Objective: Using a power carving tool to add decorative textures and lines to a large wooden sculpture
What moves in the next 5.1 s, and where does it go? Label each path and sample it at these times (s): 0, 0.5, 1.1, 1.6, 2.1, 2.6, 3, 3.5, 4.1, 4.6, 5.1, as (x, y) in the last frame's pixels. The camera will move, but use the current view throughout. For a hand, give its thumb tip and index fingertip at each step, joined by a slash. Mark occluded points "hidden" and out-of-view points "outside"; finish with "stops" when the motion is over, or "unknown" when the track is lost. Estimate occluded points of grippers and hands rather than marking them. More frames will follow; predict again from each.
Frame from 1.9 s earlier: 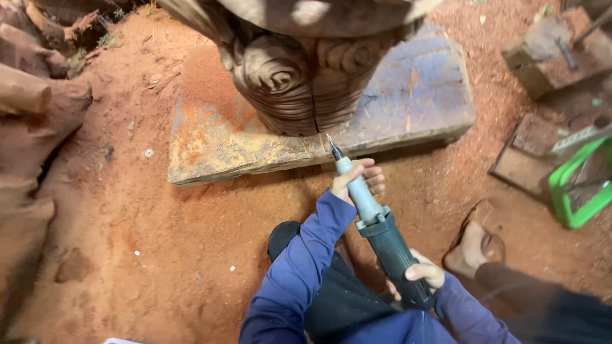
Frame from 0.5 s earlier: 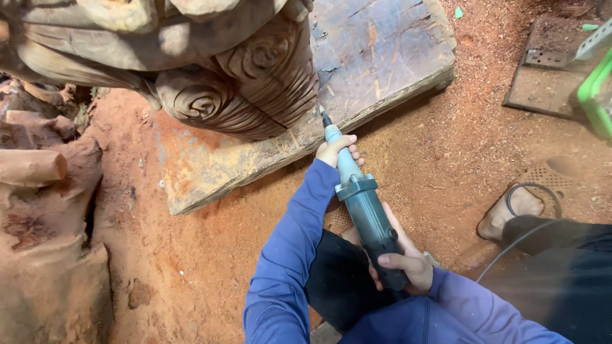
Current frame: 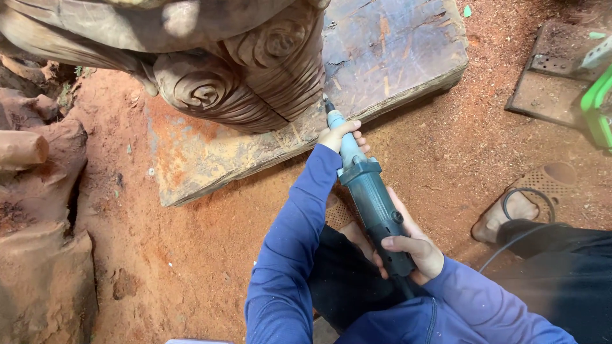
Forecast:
left hand: (360, 123)/(356, 130) (362, 125)/(360, 130) (361, 126)/(357, 130) (366, 127)/(362, 129) (366, 130)/(363, 131) (366, 132)/(364, 132) (366, 132)/(364, 131) (367, 132)/(365, 130) (360, 132)/(359, 129) (355, 134)/(356, 128) (349, 137)/(351, 128)
right hand: (382, 244)/(389, 188) (381, 245)/(387, 187) (380, 241)/(387, 184) (379, 244)/(381, 187) (381, 248)/(385, 191) (382, 242)/(386, 185) (383, 244)/(387, 186) (389, 243)/(391, 188) (394, 242)/(395, 187) (397, 235)/(395, 181) (393, 238)/(389, 182)

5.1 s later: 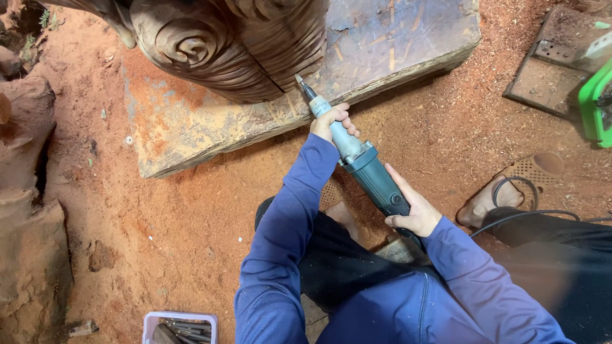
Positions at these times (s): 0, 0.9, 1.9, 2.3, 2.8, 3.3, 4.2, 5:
teal electric die grinder: (364, 163) (387, 148) (379, 146) (378, 147) (378, 149) (374, 155) (367, 162) (377, 173)
left hand: (347, 115)/(349, 106) (373, 90)/(378, 90) (367, 91)/(373, 93) (366, 92)/(371, 92) (364, 94)/(368, 94) (361, 97)/(363, 99) (351, 104)/(354, 100) (368, 111)/(371, 109)
right hand: (385, 221)/(385, 165) (427, 220)/(423, 162) (416, 220)/(411, 162) (416, 223)/(413, 167) (413, 227)/(411, 172) (407, 231)/(407, 179) (397, 235)/(398, 185) (406, 249)/(406, 191)

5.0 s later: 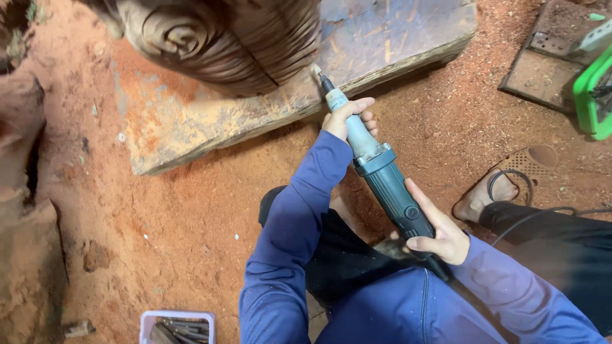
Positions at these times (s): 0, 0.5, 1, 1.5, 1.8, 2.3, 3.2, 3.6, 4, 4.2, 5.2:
teal electric die grinder: (378, 168) (376, 136) (371, 132) (372, 137) (374, 137) (376, 138) (383, 157) (376, 152) (367, 146) stops
left hand: (368, 106)/(370, 103) (374, 87)/(371, 92) (366, 86)/(366, 92) (367, 92)/(368, 92) (370, 92)/(369, 91) (372, 94)/(371, 89) (380, 117)/(374, 99) (376, 102)/(374, 102) (370, 98)/(366, 100) (370, 98)/(367, 100) (366, 102)/(364, 105)
right hand: (408, 245)/(406, 187) (395, 211)/(403, 152) (392, 204)/(398, 146) (389, 200)/(398, 144) (393, 202)/(399, 145) (396, 200)/(400, 147) (392, 215)/(399, 160) (381, 205)/(385, 184) (371, 201)/(376, 184) (369, 200)/(374, 183) (373, 194)/(381, 168)

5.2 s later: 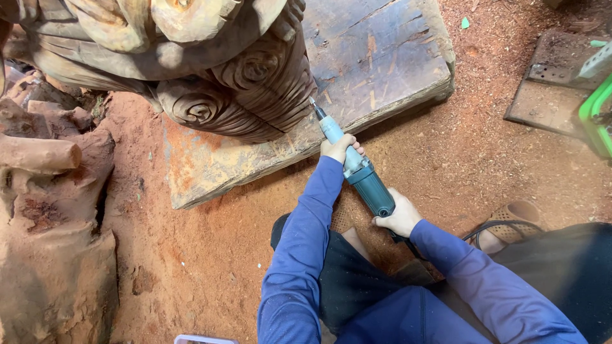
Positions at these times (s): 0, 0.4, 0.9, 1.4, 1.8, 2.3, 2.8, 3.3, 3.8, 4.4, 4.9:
teal electric die grinder: (361, 175) (362, 175) (364, 173) (363, 172) (363, 172) (362, 173) (357, 174) (357, 190) (361, 177) (350, 170) (350, 168)
left hand: (358, 139)/(359, 141) (358, 138)/(359, 142) (358, 137)/(360, 142) (357, 140)/(355, 136) (352, 142)/(353, 134) (349, 143)/(351, 135) (342, 146)/(344, 137) (347, 151)/(352, 138) (358, 129)/(357, 130) (354, 127)/(358, 134) (352, 131)/(357, 132)
right hand: (371, 222)/(379, 197) (374, 219)/(381, 194) (377, 218)/(384, 191) (379, 216)/(387, 190) (381, 214)/(389, 187) (381, 215)/(388, 187) (376, 215)/(384, 188) (374, 237)/(376, 205) (373, 235)/(385, 176) (352, 223)/(365, 169) (353, 230)/(366, 173)

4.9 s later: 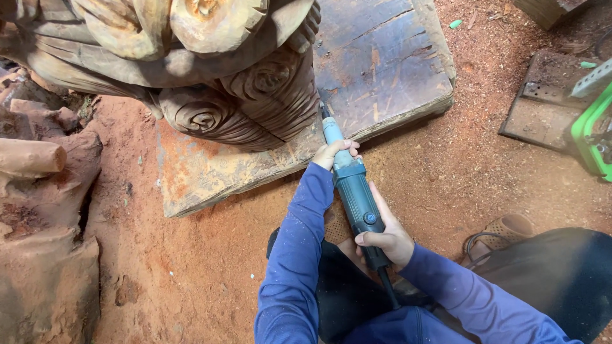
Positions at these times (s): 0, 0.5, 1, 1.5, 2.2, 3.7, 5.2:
teal electric die grinder: (352, 181) (353, 181) (352, 185) (353, 187) (355, 190) (345, 193) (348, 196)
left hand: (353, 143)/(358, 144) (354, 143)/(358, 144) (353, 148)/(357, 144) (352, 151)/(357, 144) (354, 153)/(357, 144) (352, 156)/(349, 156) (350, 161)/(347, 158)

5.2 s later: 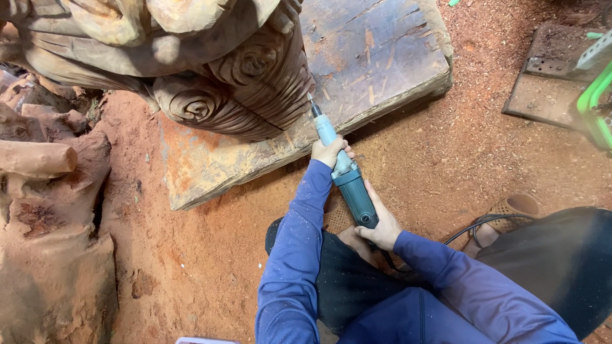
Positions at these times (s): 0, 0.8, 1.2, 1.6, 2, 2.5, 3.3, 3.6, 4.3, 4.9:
teal electric die grinder: (348, 180) (349, 182) (350, 183) (344, 187) (343, 187) (336, 181) (335, 183) (336, 184) (336, 184) (342, 191)
left hand: (349, 144)/(347, 142) (349, 147)/(345, 139) (345, 148)/(343, 138) (335, 156)/(335, 140) (352, 154)/(351, 146) (346, 146)/(346, 150) (344, 148)/(344, 149) (345, 149)/(342, 143) (342, 151)/(340, 142) (348, 163)/(345, 148)
right hand: (353, 229)/(364, 178) (358, 229)/(365, 179) (360, 230)/(365, 181) (360, 232)/(359, 188) (340, 242)/(361, 191) (332, 238)/(355, 189) (333, 237)/(352, 186) (334, 237)/(353, 186) (335, 237)/(353, 189) (342, 237)/(363, 190)

